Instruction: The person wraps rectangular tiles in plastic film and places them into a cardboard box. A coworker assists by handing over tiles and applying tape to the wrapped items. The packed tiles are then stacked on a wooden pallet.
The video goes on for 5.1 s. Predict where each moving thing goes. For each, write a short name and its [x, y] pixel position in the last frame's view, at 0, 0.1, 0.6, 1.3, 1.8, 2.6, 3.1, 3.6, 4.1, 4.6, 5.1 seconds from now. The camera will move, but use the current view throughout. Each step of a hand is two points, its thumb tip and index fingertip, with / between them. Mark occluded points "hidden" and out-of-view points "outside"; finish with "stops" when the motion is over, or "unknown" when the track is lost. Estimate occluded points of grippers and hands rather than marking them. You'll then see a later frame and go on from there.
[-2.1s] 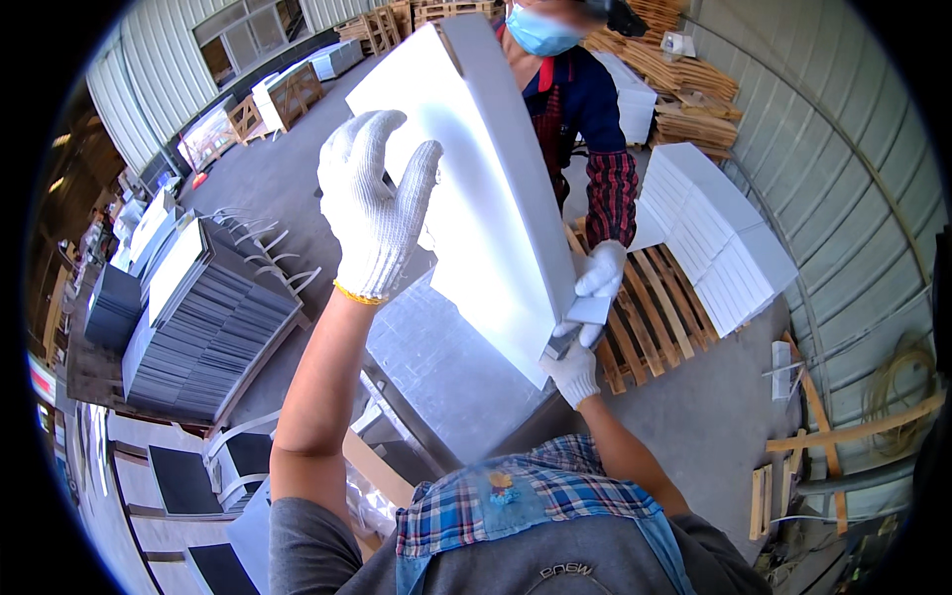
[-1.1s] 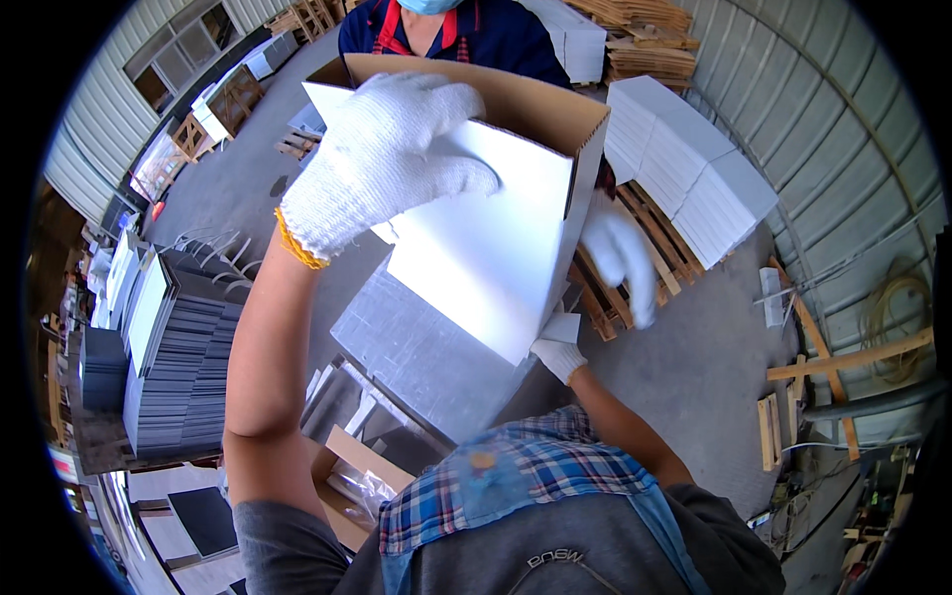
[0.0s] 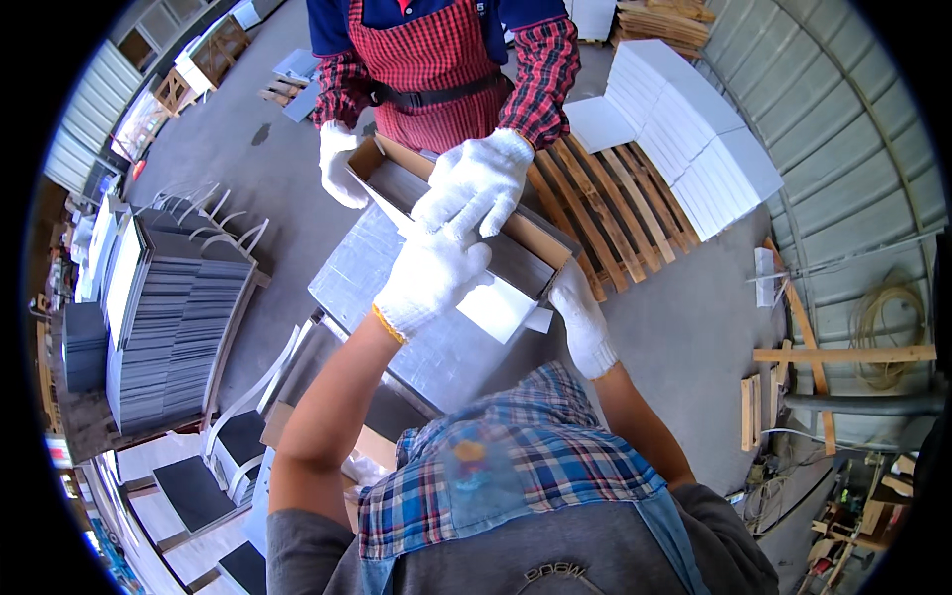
white cardboard tile box: [464, 238] [462, 241] [450, 244] [475, 252] [478, 251] [469, 252] [472, 251] [474, 249] [469, 248] stops
left hand: [478, 275]/[476, 251] [476, 274]/[473, 257] [481, 267]/[483, 249] [516, 249]/[511, 237] [522, 228]/[509, 227] [466, 214]/[427, 211] [449, 201]/[436, 187] [453, 196]/[431, 190] [450, 194]/[430, 190] [450, 194]/[433, 190] [428, 197]/[416, 191]
right hand: [555, 288]/[558, 253] [537, 273]/[562, 237] [544, 292]/[540, 255] [539, 274]/[547, 245] [502, 284]/[535, 240] [505, 289]/[537, 235] [510, 300]/[568, 239] [507, 299]/[547, 262] [506, 299]/[547, 263] [505, 297]/[544, 264] [498, 305]/[532, 278]

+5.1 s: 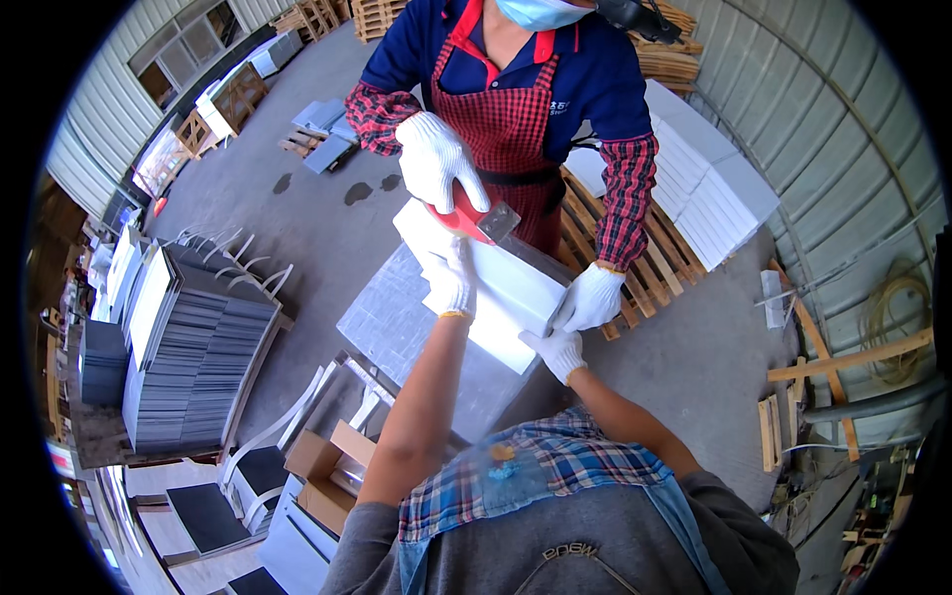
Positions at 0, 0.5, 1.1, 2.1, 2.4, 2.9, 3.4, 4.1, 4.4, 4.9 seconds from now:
white cardboard tile box: [486, 283] [486, 285] [495, 278] [492, 284] [498, 275] [497, 290] [490, 289] [503, 258] [462, 284] [423, 308]
left hand: [455, 238]/[443, 233] [446, 241]/[438, 234] [462, 257]/[445, 250] [506, 237]/[494, 241] [447, 243]/[445, 235] [552, 326]/[555, 326] [546, 334]/[547, 320] [519, 345]/[530, 315] [462, 378]/[464, 370] [490, 334]/[453, 371]
right hand: [518, 336]/[548, 312] [521, 319]/[576, 269] [524, 309]/[565, 269] [531, 313]/[560, 257] [526, 315]/[546, 270] [531, 317]/[544, 274] [532, 310]/[547, 257] [574, 254]/[576, 219] [544, 262]/[535, 259] [503, 290]/[487, 307]

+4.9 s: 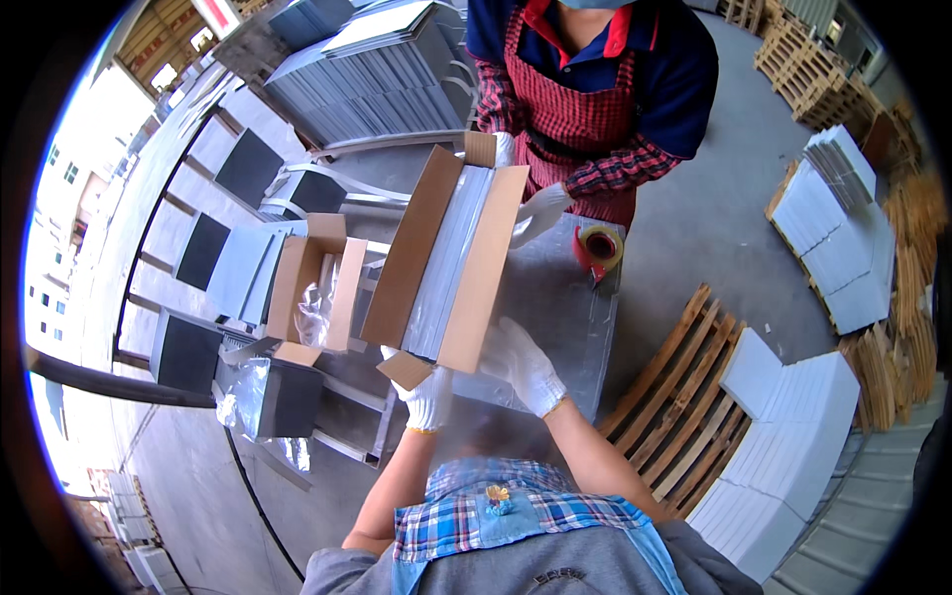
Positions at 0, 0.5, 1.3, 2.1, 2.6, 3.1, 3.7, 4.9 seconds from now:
white cardboard tile box: [449, 265] [435, 262] [430, 258] [424, 266] [432, 263] [446, 250] [444, 265] [444, 279]
left hand: [448, 342]/[392, 322] [417, 380]/[406, 353] [413, 331]/[411, 319] [408, 315]/[421, 309] [429, 342]/[417, 300] [448, 352]/[431, 305] [445, 354]/[405, 298] [464, 274]/[479, 250]
right hand: [510, 336]/[496, 327] [446, 332]/[449, 342] [434, 335]/[449, 321] [421, 351]/[418, 310] [438, 353]/[438, 304] [443, 326]/[474, 281] [433, 282]/[474, 253] [413, 349]/[485, 339]

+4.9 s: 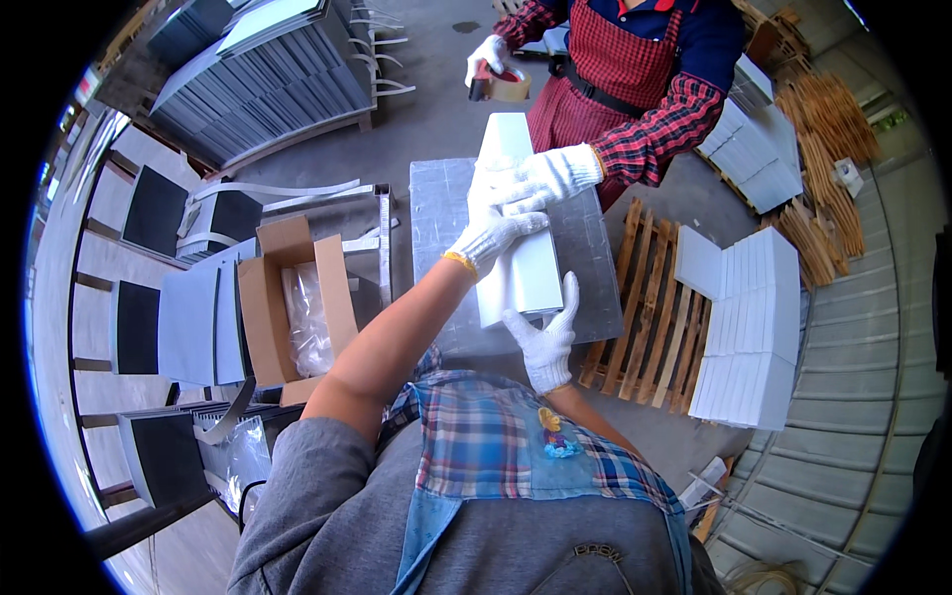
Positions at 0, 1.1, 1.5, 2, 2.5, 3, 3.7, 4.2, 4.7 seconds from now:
white cardboard tile box: [516, 231] [514, 214] [516, 217] [517, 226] [514, 227] [519, 225] [522, 215] [512, 217] [508, 208]
left hand: [546, 218]/[543, 195] [540, 197]/[508, 177] [533, 167]/[507, 156] [530, 165]/[521, 161] [527, 162]/[516, 159] [529, 165]/[512, 159] [504, 180]/[506, 161] [559, 228]/[553, 220] [575, 257]/[570, 249]
right hand: [504, 312]/[571, 275] [494, 307]/[551, 286] [497, 310]/[543, 290] [500, 326]/[526, 306] [503, 331]/[517, 315] [519, 337]/[561, 302] [509, 300]/[573, 265] [508, 301]/[564, 267] [511, 298]/[564, 267]

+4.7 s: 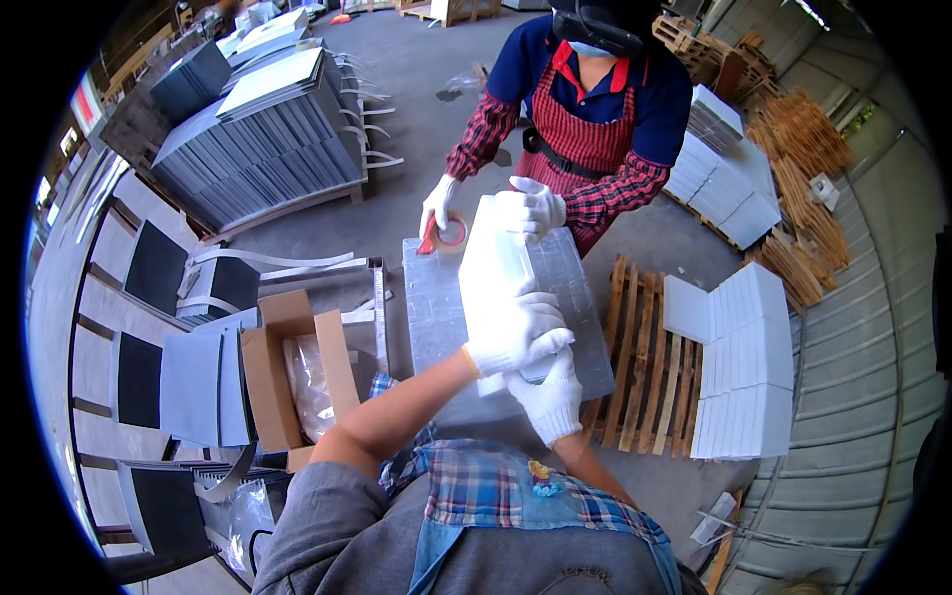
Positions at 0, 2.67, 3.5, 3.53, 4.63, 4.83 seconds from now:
white cardboard tile box: [500, 290] [644, 258] [678, 291] [678, 293] [688, 311] [693, 313]
left hand: [562, 333]/[558, 325] [588, 275]/[587, 290] [638, 296]/[636, 313] [640, 299]/[637, 316] [672, 303]/[664, 308] [678, 309]/[671, 313]
right hand: [506, 372]/[553, 339] [683, 283]/[669, 294] [707, 300]/[696, 311] [707, 302]/[696, 314] [704, 333]/[701, 342] [707, 338]/[699, 345]

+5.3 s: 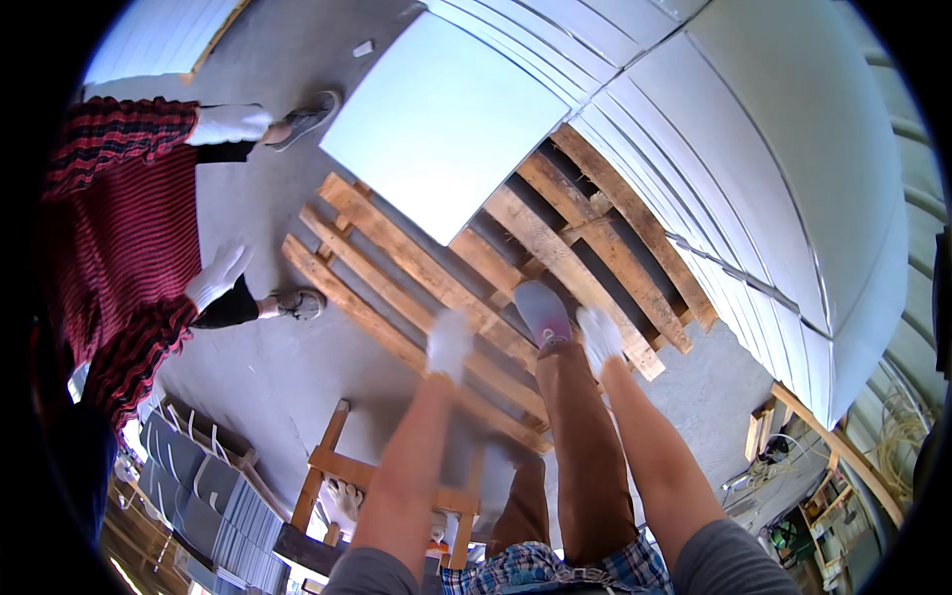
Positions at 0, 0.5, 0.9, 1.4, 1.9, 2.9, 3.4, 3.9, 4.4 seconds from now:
left hand: [464, 325]/[465, 319] [496, 519]/[496, 508] outside/[424, 585] outside outside outside outside/[582, 594] [545, 580]/[550, 575] [540, 552]/[546, 550]
right hand: [582, 312]/[582, 311] [625, 426]/[635, 411] [574, 542]/[585, 512] [491, 577]/[482, 562] [586, 527]/[585, 515] outside/[480, 593] outside outside outside

